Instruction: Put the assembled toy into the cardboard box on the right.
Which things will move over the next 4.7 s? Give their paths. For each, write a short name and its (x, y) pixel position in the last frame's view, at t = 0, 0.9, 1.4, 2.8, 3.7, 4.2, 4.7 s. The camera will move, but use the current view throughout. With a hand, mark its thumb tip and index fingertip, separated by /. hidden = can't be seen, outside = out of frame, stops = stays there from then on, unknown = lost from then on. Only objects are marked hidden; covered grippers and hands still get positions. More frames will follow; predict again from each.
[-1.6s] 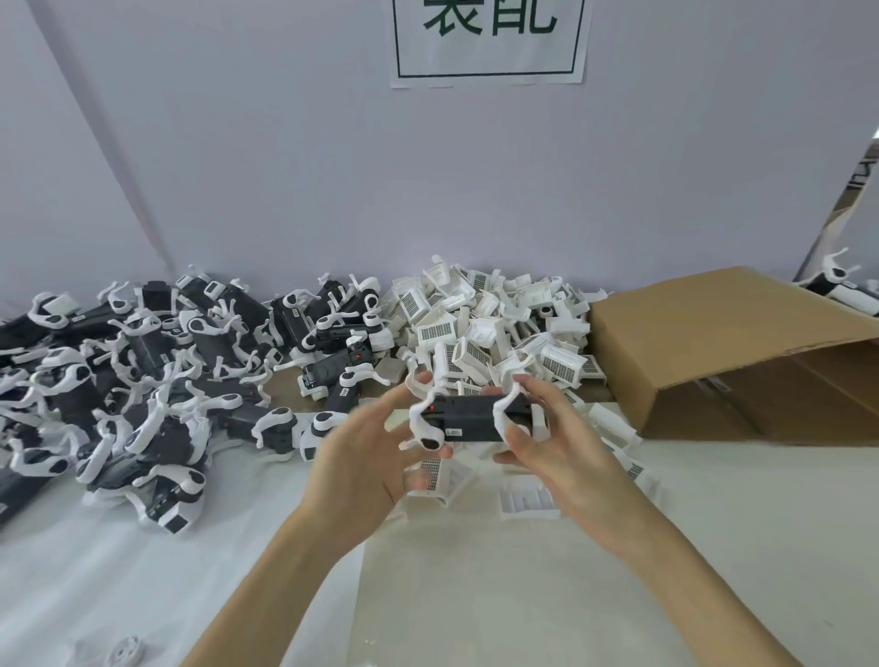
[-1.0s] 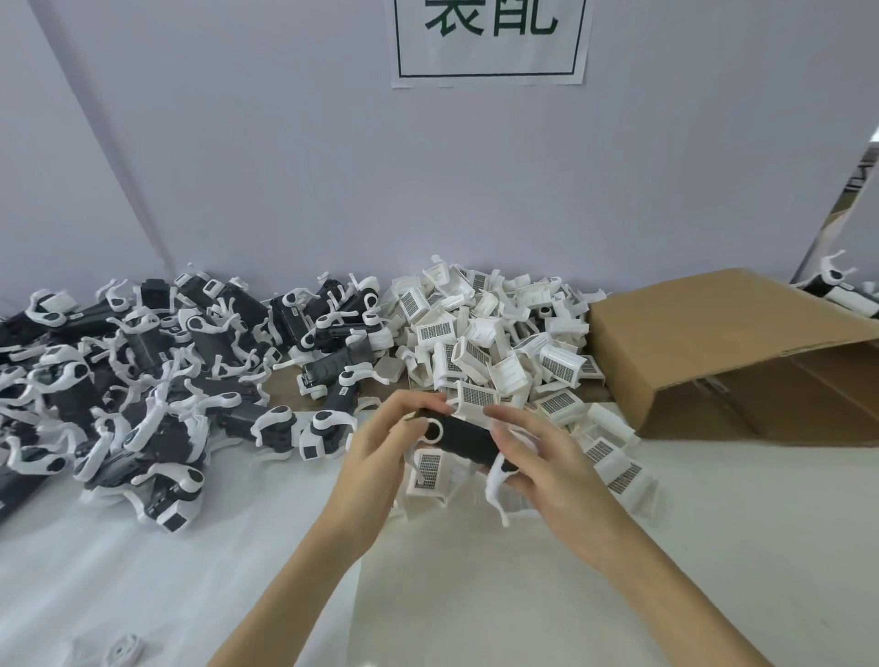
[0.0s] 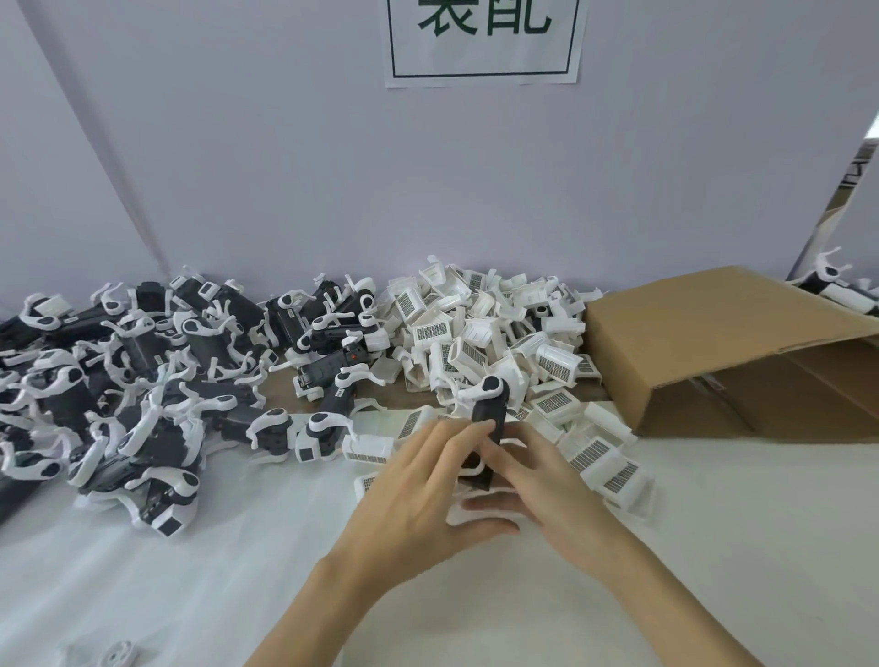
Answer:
black and white toy robot dog: (485, 429) (487, 439) (472, 421) (425, 431) (408, 414) (423, 424) (468, 453)
white slotted plastic cover: (517, 500) (517, 500) (517, 500) hidden (521, 498) (526, 426) (544, 419)
left hand: (514, 507)/(484, 419) (505, 471)/(476, 394) (466, 412)/(433, 409) (349, 375)/(401, 391) (368, 387)/(381, 403) (382, 397)/(391, 410) (441, 415)/(436, 425)
right hand: (474, 433)/(469, 438) (485, 484)/(473, 420) (511, 416)/(482, 411) (450, 465)/(455, 414) (496, 487)/(497, 471) (497, 445)/(516, 408) (506, 416)/(526, 406)

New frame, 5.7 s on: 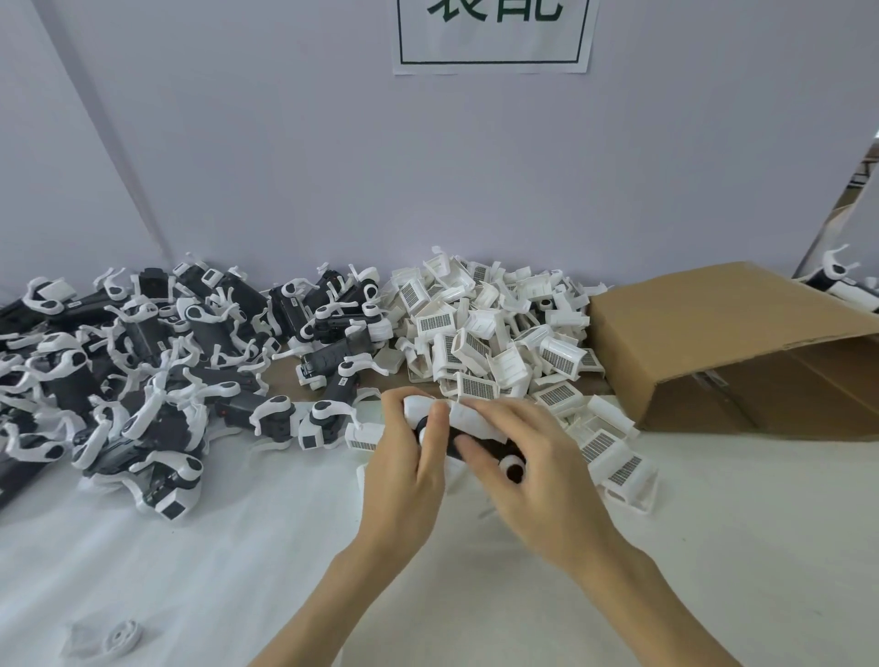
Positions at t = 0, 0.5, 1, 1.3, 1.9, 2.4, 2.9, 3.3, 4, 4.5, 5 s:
black and white toy robot dog: (470, 440) (480, 427) (477, 424) (479, 443) (466, 423) (468, 430) (467, 429) (492, 451) (495, 446) (455, 405) (380, 459)
white slotted plastic cover: (475, 419) (480, 409) (479, 411) (487, 431) (470, 434) (469, 438) (478, 428) hidden hidden (454, 395) (373, 458)
left hand: (431, 404)/(432, 406) (477, 431)/(471, 391) (473, 429)/(468, 396) (473, 450)/(480, 411) (457, 429)/(440, 377) (457, 415)/(445, 377) (469, 418)/(450, 383) (517, 469)/(480, 411) (513, 478)/(490, 410) (414, 392)/(437, 400) (303, 367)/(360, 407)
right hand: (463, 437)/(464, 396) (479, 441)/(494, 398) (477, 445)/(479, 393) (504, 418)/(473, 415) (480, 437)/(492, 378) (480, 431)/(491, 381) (466, 449)/(469, 392) (492, 474)/(487, 421) (477, 474)/(495, 425) (491, 429)/(482, 401) (415, 503)/(422, 423)

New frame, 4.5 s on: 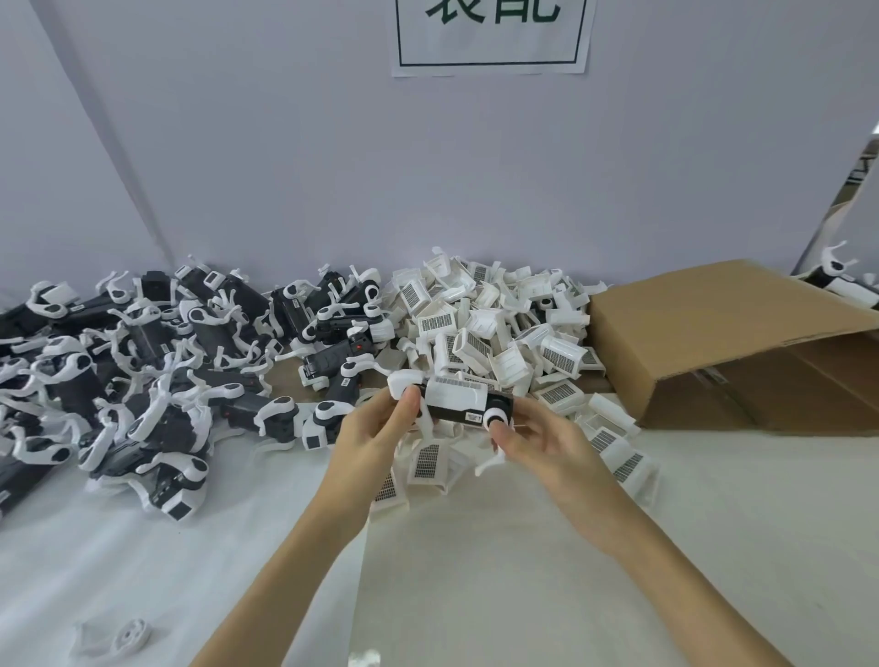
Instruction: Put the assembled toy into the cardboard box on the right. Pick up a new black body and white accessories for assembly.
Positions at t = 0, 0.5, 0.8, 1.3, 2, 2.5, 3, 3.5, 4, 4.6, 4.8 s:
black and white toy robot dog: (457, 404) (384, 458) (425, 423) (445, 423) hidden hidden hidden hidden hidden hidden hidden
white slotted plastic cover: (456, 395) (377, 457) (421, 421) (447, 415) hidden hidden hidden hidden hidden hidden hidden
black and white toy robot dog: (334, 404) (334, 404) (334, 404) (334, 404) (337, 400) (361, 403) (458, 416) (465, 408) (449, 407) (453, 400) (467, 407)
left hand: (416, 391)/(440, 400) (307, 368)/(363, 407) (353, 363)/(404, 385) (419, 387)/(423, 397) (370, 422)/(352, 401) (355, 381)/(373, 388) (394, 365)/(434, 383) (438, 402)/(427, 375) (408, 387)/(418, 396) (433, 404)/(438, 381) (460, 435)/(443, 371)
right hand: (493, 428)/(484, 400) (419, 501)/(425, 422) (441, 467)/(469, 393) (473, 436)/(469, 435) (570, 375)/(543, 379) (519, 408)/(497, 414) (484, 437)/(490, 390) (497, 408)/(483, 383) (499, 447)/(480, 364) (489, 423)/(483, 378) (479, 447)/(482, 382)

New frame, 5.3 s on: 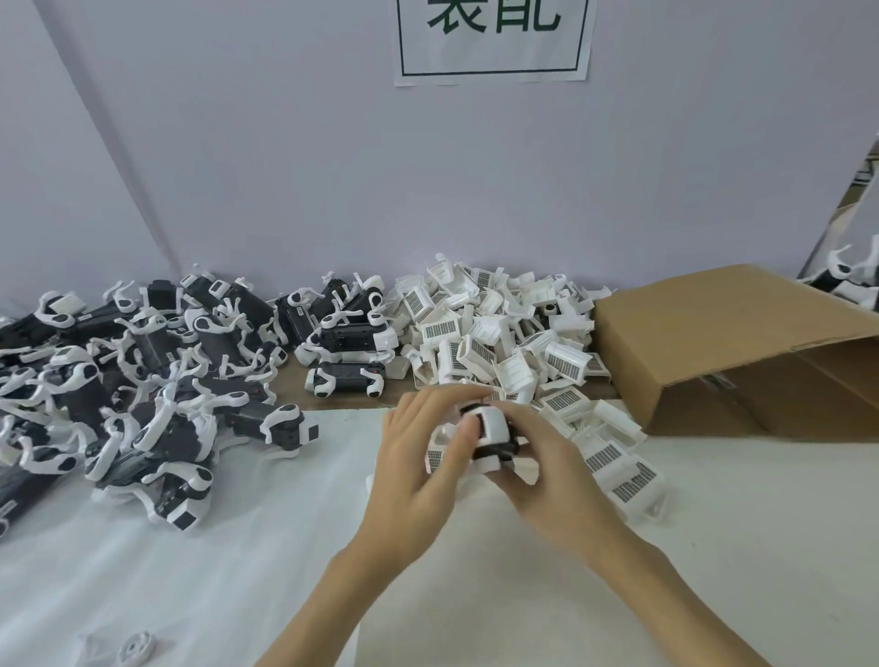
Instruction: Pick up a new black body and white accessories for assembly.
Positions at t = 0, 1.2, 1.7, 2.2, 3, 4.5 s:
black and white toy robot dog: (490, 435) (454, 449) (420, 451) (458, 409) (490, 412) (376, 401)
left hand: (467, 415)/(487, 393) (374, 374)/(394, 369) (339, 373)/(390, 435) (409, 387)/(419, 371) (419, 387)/(467, 377) (339, 376)/(338, 397)
right hand: (485, 457)/(477, 408) (487, 425)/(480, 400) (452, 465)/(458, 417) (507, 454)/(497, 374) (522, 402)/(511, 378) (433, 508)/(428, 478)

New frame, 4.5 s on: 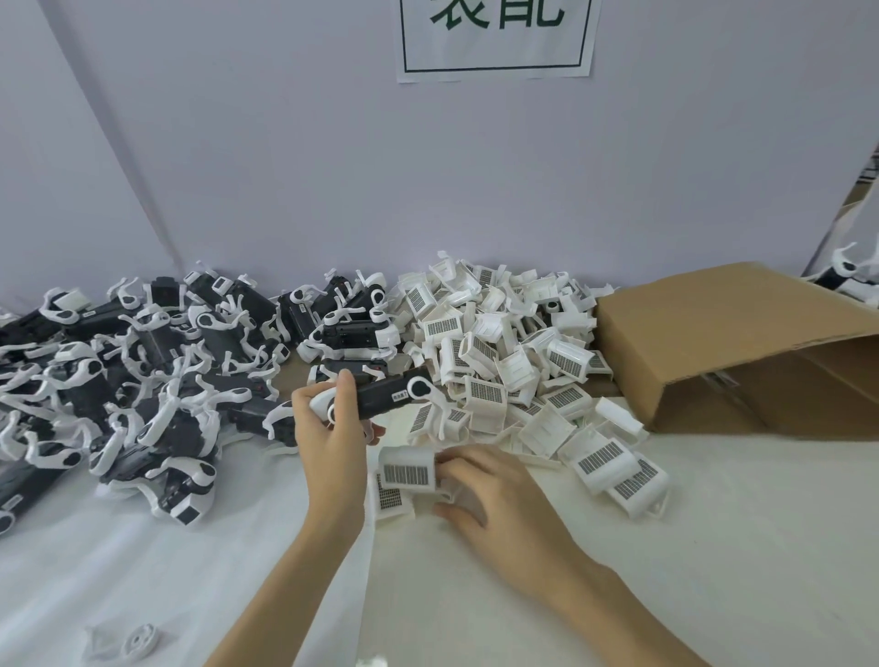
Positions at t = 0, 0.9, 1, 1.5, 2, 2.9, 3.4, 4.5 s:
black and white toy robot dog: (378, 397) (383, 399) (396, 403) (462, 438) (471, 445) (476, 440) (486, 428) (472, 422)
white slotted plastic cover: (409, 469) (499, 414) (518, 415) (531, 405) (493, 417) (475, 421) (487, 415) (479, 431)
left hand: (341, 373)/(340, 393) (347, 377)/(349, 393) (363, 376)/(363, 392) (437, 402)/(432, 410) (430, 397)/(438, 413) (445, 396)/(454, 388) (478, 430)/(477, 399) (460, 427)/(452, 393)
right hand: (435, 504)/(430, 474) (527, 414)/(511, 404) (545, 394)/(523, 396) (544, 387)/(529, 395) (515, 421)/(494, 410) (474, 457)/(477, 399) (484, 443)/(500, 402) (487, 436)/(484, 406)

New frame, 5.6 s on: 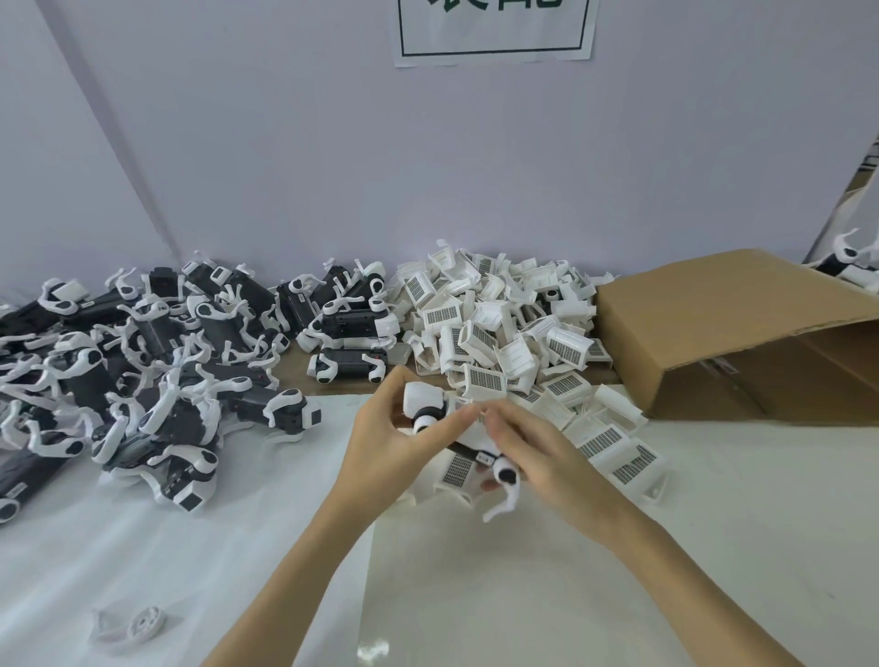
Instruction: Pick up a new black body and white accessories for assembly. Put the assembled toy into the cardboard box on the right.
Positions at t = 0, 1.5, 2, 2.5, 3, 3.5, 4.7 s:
black and white toy robot dog: (463, 435) (478, 402) (774, 227) hidden hidden hidden hidden
white slotted plastic cover: (471, 426) (475, 433) (765, 234) hidden hidden hidden hidden
black and white toy robot dog: (271, 407) (271, 407) (271, 407) (331, 395) (471, 401) (476, 408) (470, 409)
left hand: (473, 408)/(436, 410) (419, 363)/(444, 372) (347, 429)/(322, 398) (356, 433)/(364, 410) (433, 381)/(442, 368) (405, 369)/(433, 393) (428, 395)/(439, 391)
right hand: (480, 417)/(459, 413) (497, 409)/(492, 406) (601, 353)/(565, 371) (501, 422)/(563, 449) (517, 402)/(507, 420) (499, 423)/(500, 385) (507, 400)/(500, 385)

